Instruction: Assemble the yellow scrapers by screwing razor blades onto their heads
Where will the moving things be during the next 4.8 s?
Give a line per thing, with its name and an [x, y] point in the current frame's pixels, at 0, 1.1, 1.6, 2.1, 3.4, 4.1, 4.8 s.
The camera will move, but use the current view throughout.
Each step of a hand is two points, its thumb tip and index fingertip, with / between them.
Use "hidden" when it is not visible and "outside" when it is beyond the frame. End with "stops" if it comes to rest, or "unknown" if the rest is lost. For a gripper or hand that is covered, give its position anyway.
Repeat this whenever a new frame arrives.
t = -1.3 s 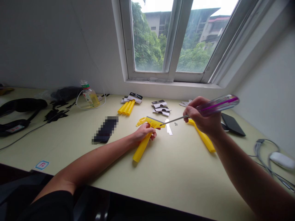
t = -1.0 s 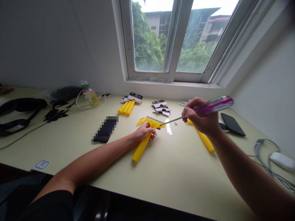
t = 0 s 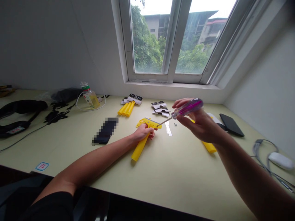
purple-handled screwdriver: [183, 110] [179, 116] [182, 114] [181, 113] [185, 111] stops
left hand: [156, 130]/[156, 130] [152, 126]/[152, 125] [153, 127]/[154, 128] stops
right hand: [177, 119]/[176, 108] [191, 114]/[186, 98] [186, 115]/[185, 103] [184, 117]/[181, 102] [190, 110]/[188, 97] [187, 112]/[188, 101] [187, 114]/[189, 109]

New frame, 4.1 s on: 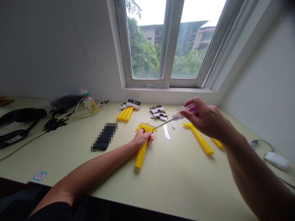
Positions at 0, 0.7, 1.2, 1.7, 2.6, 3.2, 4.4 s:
purple-handled screwdriver: [179, 115] [183, 116] [196, 101] [193, 115] [190, 129] stops
yellow scraper: [142, 149] [142, 149] [143, 149] [143, 149] [144, 149] [139, 122] [167, 118]
black and white packaging card: [156, 109] [156, 109] [156, 109] [156, 109] [154, 109] [159, 103] [168, 110]
left hand: [154, 132]/[152, 133] [155, 132]/[152, 133] [155, 131]/[154, 132] [154, 131]/[154, 132] [151, 129]/[154, 132] [142, 110]/[136, 111] [152, 101]/[155, 105]
right hand: [182, 116]/[183, 105] [182, 118]/[183, 113] [193, 104]/[204, 98] unknown

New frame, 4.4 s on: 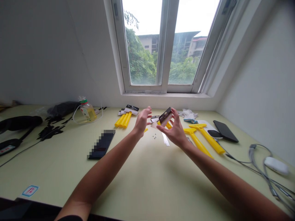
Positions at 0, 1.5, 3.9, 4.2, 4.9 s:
yellow scraper: [165, 125] [137, 121] [130, 120] stops
black and white packaging card: [165, 117] [134, 104] [136, 110] stops
left hand: [150, 107]/[153, 111] [129, 103]/[127, 102] [141, 119]/[141, 119] [142, 123]/[142, 123] [155, 149]/[158, 148]
right hand: [158, 126]/[171, 108] [154, 142]/[151, 141] unknown

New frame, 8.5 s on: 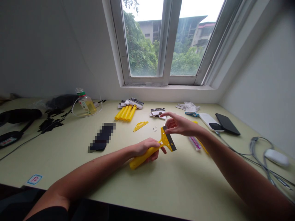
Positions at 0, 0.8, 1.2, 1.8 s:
yellow scraper: [148, 153] [144, 164] stops
steel razor blade: [170, 139] [157, 138] stops
yellow plastic clamp plate: [140, 125] [140, 125] [138, 126] [163, 116]
left hand: [161, 144]/[165, 154] [160, 139]/[160, 146] stops
right hand: [166, 132]/[160, 118] [162, 124]/[159, 125] [142, 125]/[138, 122] [166, 117]/[163, 116]

